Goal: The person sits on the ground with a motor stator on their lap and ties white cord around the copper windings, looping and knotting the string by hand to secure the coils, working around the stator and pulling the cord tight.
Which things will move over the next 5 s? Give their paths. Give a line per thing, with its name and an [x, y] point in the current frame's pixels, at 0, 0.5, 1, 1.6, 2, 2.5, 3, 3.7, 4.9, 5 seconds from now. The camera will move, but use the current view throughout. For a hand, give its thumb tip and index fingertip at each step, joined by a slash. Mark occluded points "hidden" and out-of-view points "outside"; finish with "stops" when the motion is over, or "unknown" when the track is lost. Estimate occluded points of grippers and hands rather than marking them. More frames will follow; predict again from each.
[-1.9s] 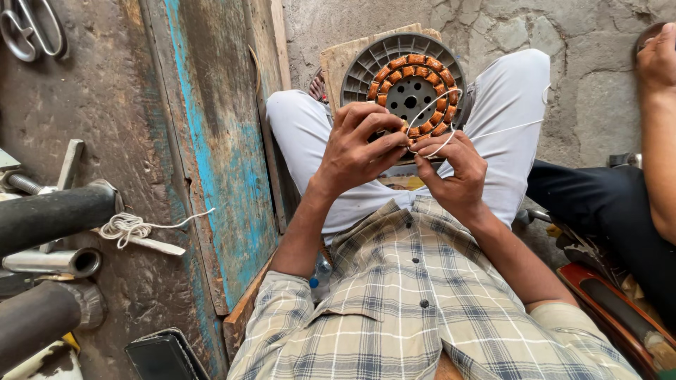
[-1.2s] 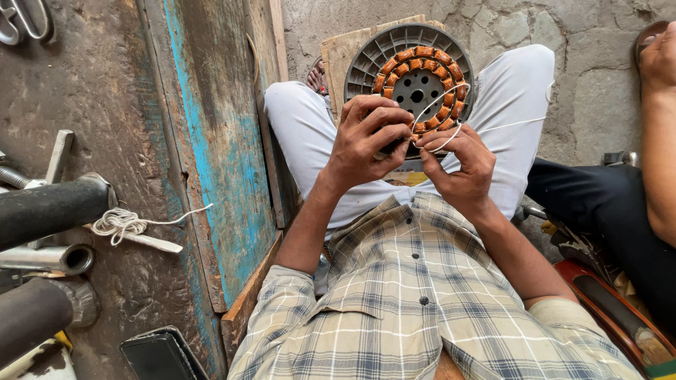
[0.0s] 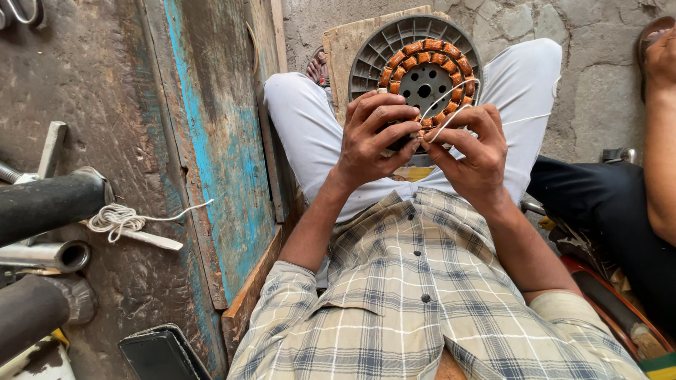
long white lacing cord: [446, 121] [445, 111] [435, 103] [441, 99] [446, 130] [452, 177] [400, 173] [406, 172] [384, 162] [386, 161]
left hand: [418, 138]/[417, 126] [416, 137]/[414, 123] [415, 137]/[413, 133] [422, 151]/[414, 133] [424, 150]/[416, 131] [417, 150]/[410, 135] [417, 149]/[413, 129] [412, 145]/[408, 134] [391, 140]/[388, 132] [392, 140]/[390, 133]
right hand: [423, 140]/[431, 133] [427, 130]/[433, 121] [423, 123]/[432, 122] [458, 157]/[459, 140] unknown

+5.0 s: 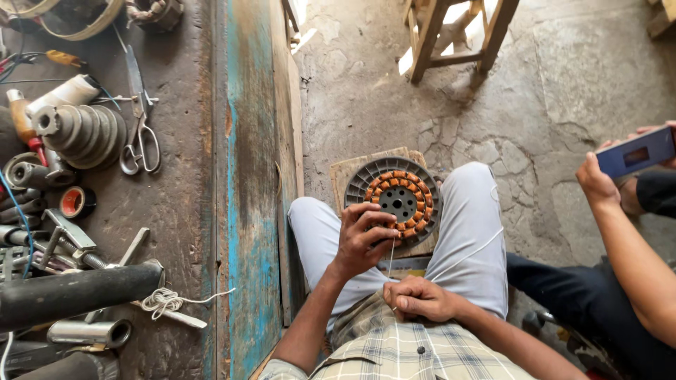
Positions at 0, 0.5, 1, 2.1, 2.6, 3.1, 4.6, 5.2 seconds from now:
long white lacing cord: [392, 260] [390, 254] [394, 254] [438, 255] [395, 241] [412, 266] [398, 220] [393, 233]
left hand: [396, 242]/[394, 235] [394, 237]/[394, 229] [395, 232]/[395, 225] [401, 271]/[403, 258] [337, 240]/[344, 237] [375, 269]/[384, 270] [348, 245]/[333, 216] [361, 253]/[345, 219]
right hand: [401, 302]/[408, 315] [404, 289]/[409, 304] [420, 277]/[422, 298] [507, 243]/[498, 246] [464, 246]/[462, 236] [456, 262]/[456, 254] [428, 248]/[432, 242] [418, 263]/[417, 253]

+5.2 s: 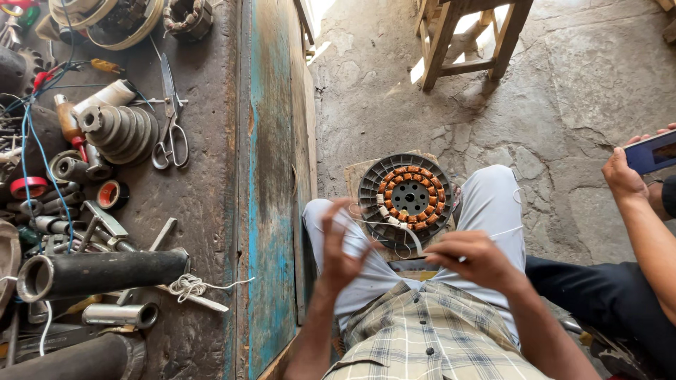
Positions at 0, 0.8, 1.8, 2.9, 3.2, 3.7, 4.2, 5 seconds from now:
long white lacing cord: [407, 232] [398, 239] [358, 215] [415, 240] [389, 234] [404, 245] [348, 223] [352, 221]
left hand: [376, 250]/[360, 217] [370, 239]/[374, 241] [408, 266]/[403, 248] [402, 269]/[391, 236] [310, 235]/[321, 234] [361, 245]/[369, 249] [430, 277]/[424, 250] [429, 316]/[418, 312]
right hand: [432, 261]/[431, 252] [429, 246]/[428, 239] [415, 262]/[415, 254] [437, 262]/[437, 254] [470, 241]/[470, 234] [447, 252]/[448, 245] [431, 265]/[429, 255] [468, 232]/[460, 217]

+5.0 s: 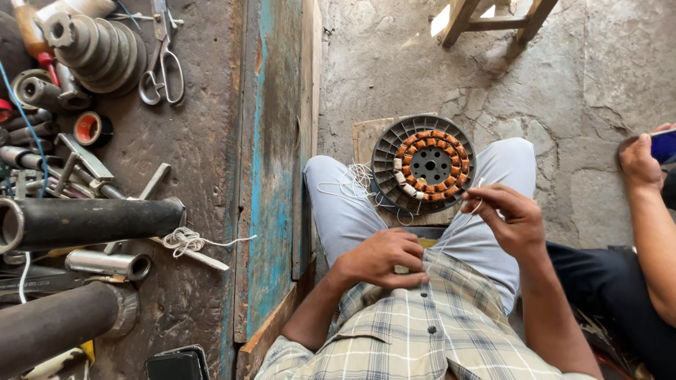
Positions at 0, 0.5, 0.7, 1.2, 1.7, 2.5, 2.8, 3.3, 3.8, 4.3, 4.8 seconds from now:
left hand: [425, 281]/[413, 275] [414, 231]/[413, 219] [413, 231]/[410, 214] [407, 227]/[406, 226] [414, 228]/[417, 226] [423, 221]/[420, 218] [426, 226]/[412, 218] [418, 221]/[412, 218] [419, 219]/[412, 217] [413, 209]/[409, 207] [422, 217]/[426, 207]
right hand: [475, 204]/[470, 188] [469, 211]/[472, 193] [439, 229]/[435, 219] [477, 195]/[482, 186] [439, 228]/[439, 218] [446, 224]/[454, 218] [458, 210]/[466, 210] [452, 211]/[462, 213] [450, 211]/[459, 213] [450, 191]/[455, 193] [436, 193]/[439, 182]

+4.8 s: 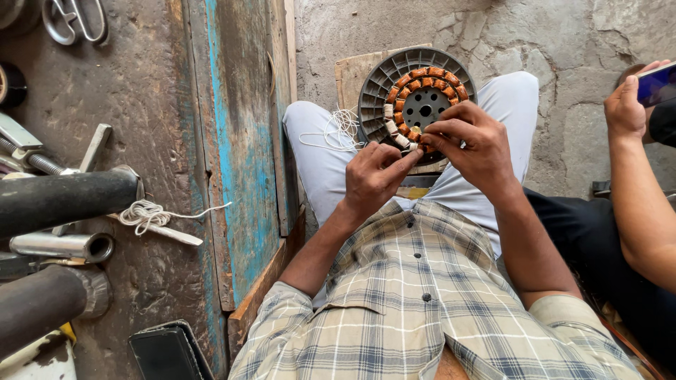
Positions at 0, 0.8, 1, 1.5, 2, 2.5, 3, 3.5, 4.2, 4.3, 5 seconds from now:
long white lacing cord: [342, 128] [400, 176] [411, 153] [409, 173] [407, 167] [459, 144] [467, 137] [464, 136] [408, 163] [409, 169] [413, 162]
left hand: [413, 164]/[418, 153] [412, 224]/[420, 223] [391, 198]/[413, 189] [399, 205]/[406, 211] [392, 197]/[399, 202] [391, 198]/[395, 201] [388, 206]/[392, 207] [387, 211]/[389, 211] [391, 211]/[395, 210] [393, 212]/[395, 211] [386, 217]/[391, 214]
right hand: [428, 137]/[432, 126] [434, 230]/[426, 202] [622, 167]/[565, 165] [446, 186]/[446, 165] [433, 167]/[437, 154] [564, 103]/[588, 88] [631, 80]/[620, 83] [600, 104]/[589, 109] [572, 92]/[571, 84] [486, 141]/[491, 115] [499, 162]/[483, 159]

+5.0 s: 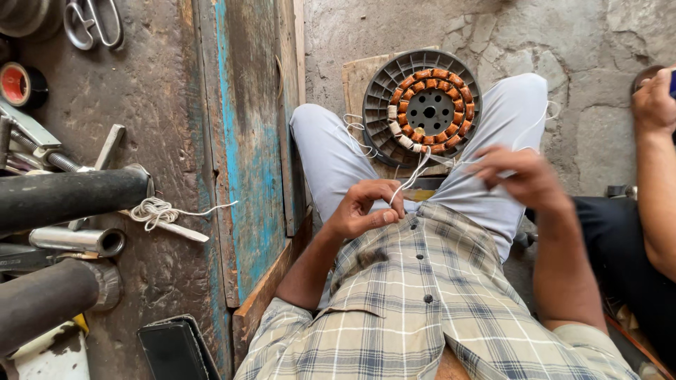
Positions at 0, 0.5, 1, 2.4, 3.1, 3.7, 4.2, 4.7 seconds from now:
long white lacing cord: [420, 165] [426, 163] [423, 172] [464, 140] [455, 149] [422, 155] [410, 150] [420, 114]
left hand: [393, 219]/[398, 215] [395, 221]/[402, 218] [396, 224]/[406, 219] [387, 224]/[401, 222] [391, 227]/[403, 224] [393, 194]/[411, 194] [400, 143]/[402, 125] [398, 138]/[405, 127]
right hand: [507, 165]/[491, 162] [464, 188]/[460, 175] [470, 180]/[472, 160] [636, 93]/[636, 78] [547, 113]/[567, 87] [492, 141]/[498, 142] [419, 162]/[420, 159] [420, 151]/[427, 151]

